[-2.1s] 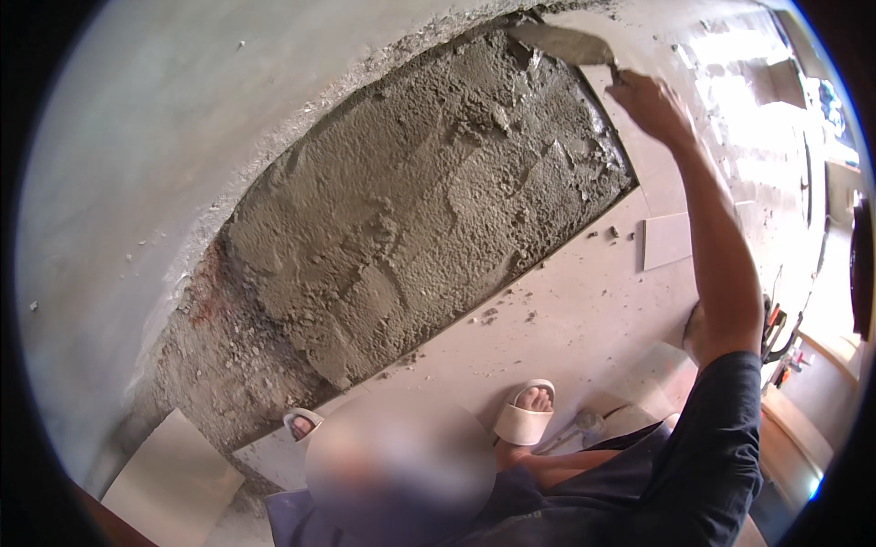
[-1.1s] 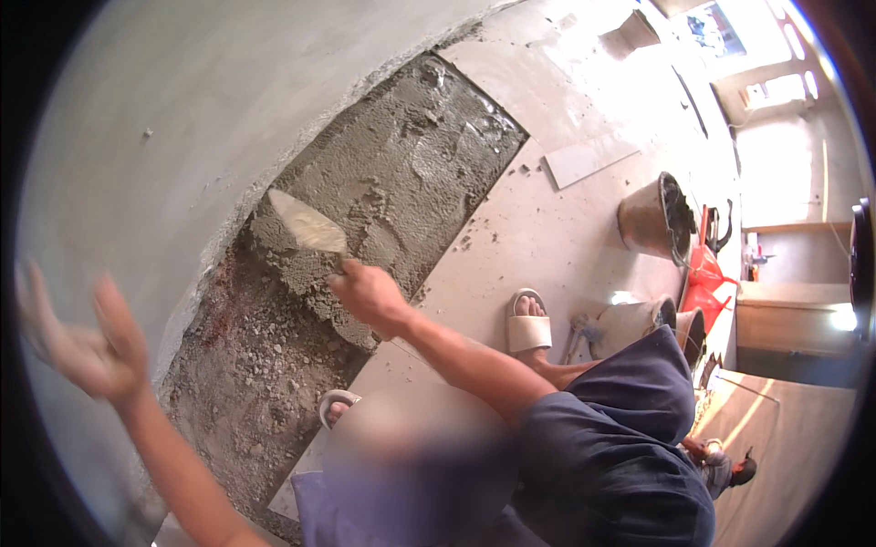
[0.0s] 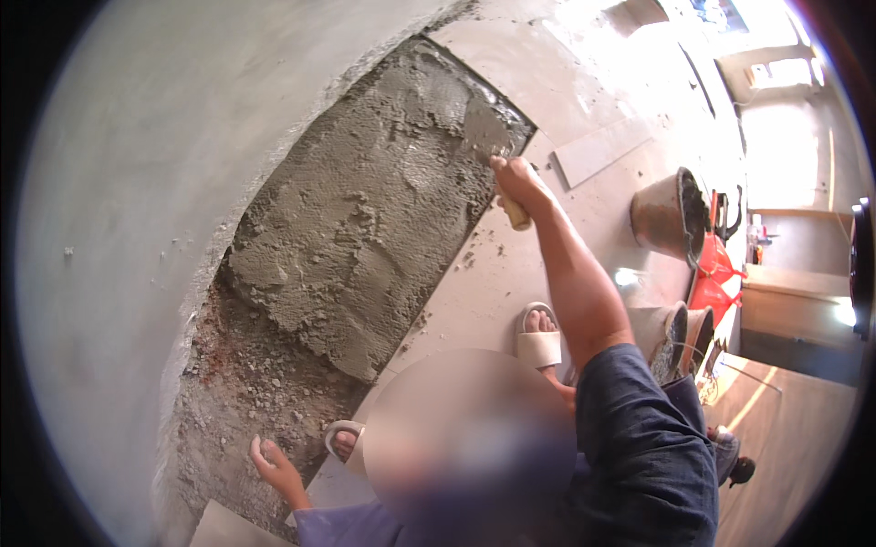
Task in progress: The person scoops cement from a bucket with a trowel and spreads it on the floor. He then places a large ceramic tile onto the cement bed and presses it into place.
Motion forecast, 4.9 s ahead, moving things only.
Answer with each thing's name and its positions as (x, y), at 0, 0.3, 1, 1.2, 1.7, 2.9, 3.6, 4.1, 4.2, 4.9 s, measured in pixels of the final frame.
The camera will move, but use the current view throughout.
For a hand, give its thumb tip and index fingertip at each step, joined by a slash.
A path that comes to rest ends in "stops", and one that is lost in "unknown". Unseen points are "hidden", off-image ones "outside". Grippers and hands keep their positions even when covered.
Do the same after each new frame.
pointed trowel with wooden handle: (490, 137) (546, 207) (670, 409) (657, 383) (663, 407) (433, 156) (473, 101) (459, 110) (433, 145) (411, 215)
left hand: (266, 445)/(255, 439) (240, 399)/(235, 395) (281, 254)/(279, 230) (296, 267)/(297, 243) (323, 285)/(321, 261) (246, 448)/(232, 439) (248, 455)/(235, 446) (245, 454)/(231, 448) (247, 451)/(232, 444) (242, 457)/(227, 448)
right hand: (494, 158)/(499, 180) (581, 249)/(585, 254) (675, 430)/(670, 446) (661, 397)/(656, 412) (665, 429)/(660, 441) (465, 184)/(461, 186) (492, 120)/(495, 129) (502, 153)/(494, 134) (477, 179)/(473, 167) (451, 244)/(451, 242)

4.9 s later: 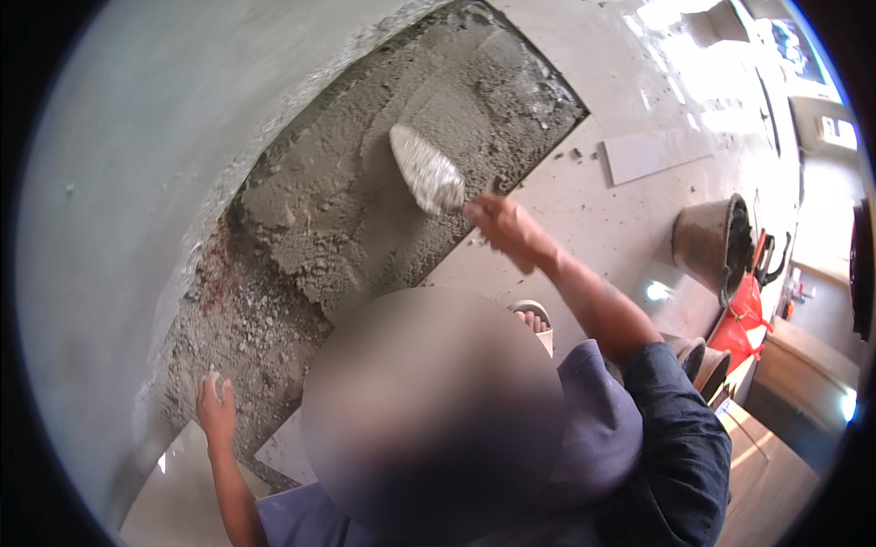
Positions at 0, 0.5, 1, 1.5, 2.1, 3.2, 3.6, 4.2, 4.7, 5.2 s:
pointed trowel with wooden handle: (434, 178) (407, 130) (419, 238) (363, 298) (348, 212) (351, 170) (491, 110) (525, 81) (511, 26) (568, 85)
left hand: (224, 386)/(213, 375) (224, 401)/(211, 393) (218, 348)/(208, 336) (245, 344)/(242, 331) (248, 376)/(248, 368) (251, 380)/(252, 372) (248, 386)/(250, 379) (257, 391)/(256, 386) (300, 452)/(298, 455) (292, 440)/(289, 438)
right hand: (469, 216)/(471, 214) (447, 154)/(453, 156) (473, 275)/(470, 264) (386, 338)/(393, 335) (393, 213)/(412, 206) (392, 183)/(415, 179) (510, 138)/(519, 159) (543, 122)/(553, 135) (536, 29)/(549, 43) (603, 98)/(608, 108)

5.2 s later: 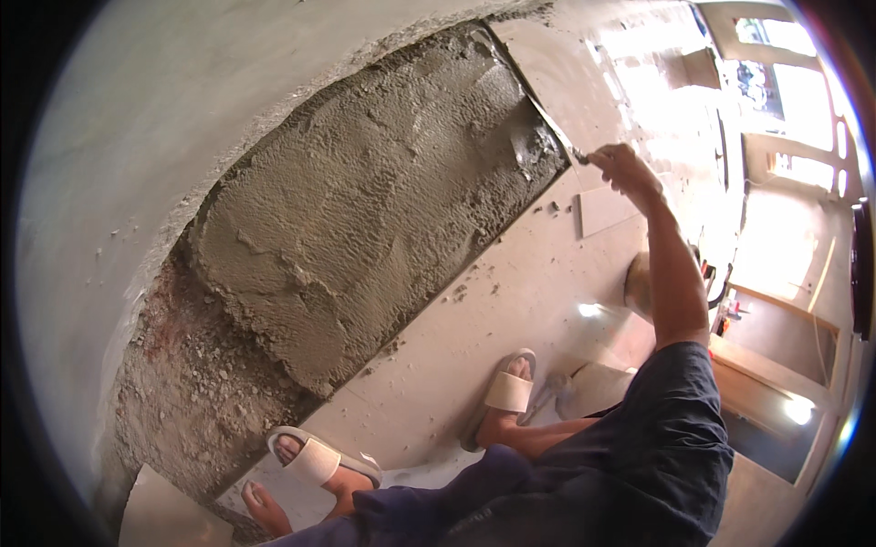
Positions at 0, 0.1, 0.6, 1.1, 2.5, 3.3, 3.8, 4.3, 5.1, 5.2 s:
pointed trowel with wooden handle: (557, 135) (572, 157) (608, 197) (605, 190) (350, 414) (714, 342) (639, 482) (635, 533) outside (605, 546)
left hand: (254, 486)/(249, 482) (246, 477)/(242, 474) (228, 452)/(223, 446) (228, 458)/(224, 452) (206, 434)/(207, 420) (145, 401)/(137, 383) outside unknown
right hand: (592, 156)/(593, 164) (604, 182)/(604, 189) (635, 218)/(643, 229) (633, 193)/(640, 186) (363, 410)/(379, 394) (705, 398)/(710, 393) (629, 519)/(622, 516) outside outside outside

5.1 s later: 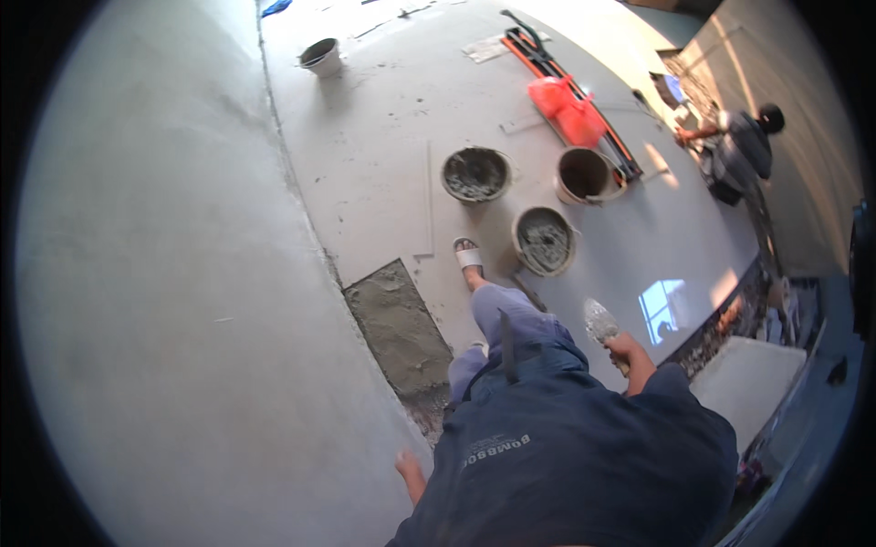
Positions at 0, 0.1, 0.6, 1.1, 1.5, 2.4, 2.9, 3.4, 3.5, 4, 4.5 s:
pointed trowel with wooden handle: (601, 325) (596, 306) (557, 172) hidden hidden hidden outside outside outside outside hidden
cement-stained bucket with yellow string handle: (322, 56) (322, 56) (322, 56) (322, 56) (322, 56) (322, 56) (322, 57) (298, 23) (297, 16) outside outside
left hand: (404, 445)/(408, 446) (376, 397)/(378, 397) (356, 339)/(361, 347) (310, 232)/(311, 247) (273, 89)/(271, 100) (308, 71)/(309, 79) (302, 77)/(308, 83) (281, 38)/(286, 42) (276, 32)/(281, 36) outside outside
right hand: (606, 349)/(609, 353) (597, 328)/(601, 333) (560, 195)/(565, 203) (525, 173)/(532, 179) (474, 100)/(479, 108) outside outside outside outside outside outside

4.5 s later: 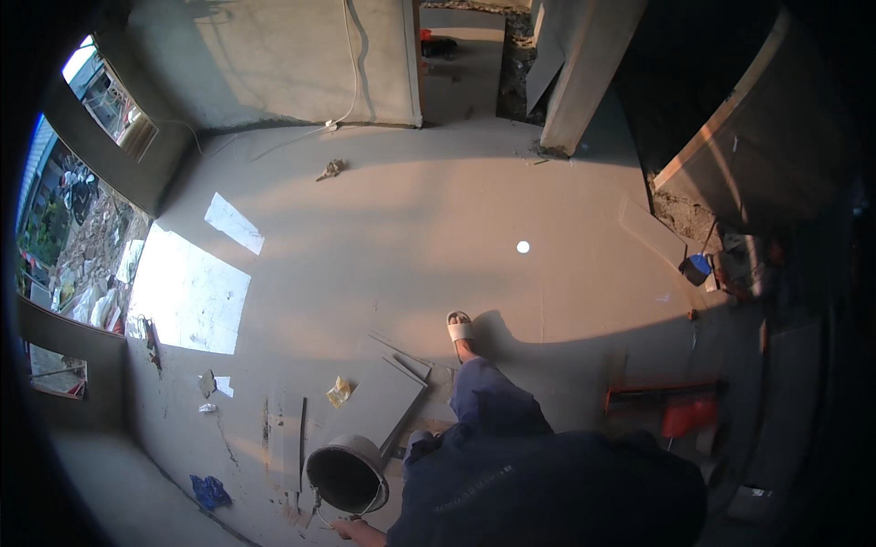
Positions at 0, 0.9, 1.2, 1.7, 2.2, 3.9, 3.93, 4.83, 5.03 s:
pointed trowel with wooden handle: hidden hidden hidden (245, 123) (210, 157) (96, 204) (95, 203) (110, 188) (111, 177)
cement-stained bucket with yellow string handle: (348, 475) (302, 353) (239, 317) (197, 289) (173, 298) (86, 266) (85, 264) (81, 233) (83, 227)
left hand: (343, 513)/(346, 511) (289, 403)/(298, 401) (243, 374)/(253, 370) (207, 337)/(219, 336) (182, 336)/(193, 333) (83, 292)/(87, 292) (82, 289)/(86, 289) (76, 251)/(79, 252) (77, 246)/(79, 246)
right hand: (597, 450)/(604, 450) (491, 217)/(499, 218) (405, 185)/(412, 184) (255, 124)/(259, 120) (211, 157)/(217, 152) (99, 203)/(102, 202) (97, 203)/(100, 202) (108, 190)/(111, 189) (110, 181)/(112, 180)

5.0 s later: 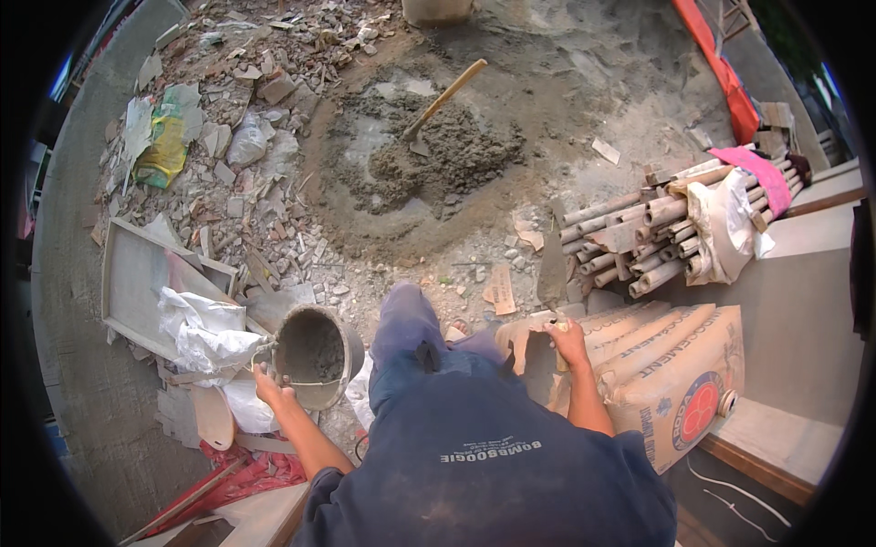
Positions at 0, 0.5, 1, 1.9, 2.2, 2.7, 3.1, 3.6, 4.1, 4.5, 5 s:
pointed trowel with wooden handle: (553, 280) (565, 218) (585, 48) outside outside outside outside outside outside outside outside
cement-stained bucket with yellow string handle: (316, 356) (351, 206) (444, 14) outside outside outside outside outside outside stops
left hand: (251, 363)/(263, 361) (285, 197)/(297, 200) outside outside outside outside outside outside outside outside outside
right hand: (547, 328)/(551, 328) (556, 247)/(559, 252) (587, 70)/(589, 73) outside outside outside outside outside outside outside outside

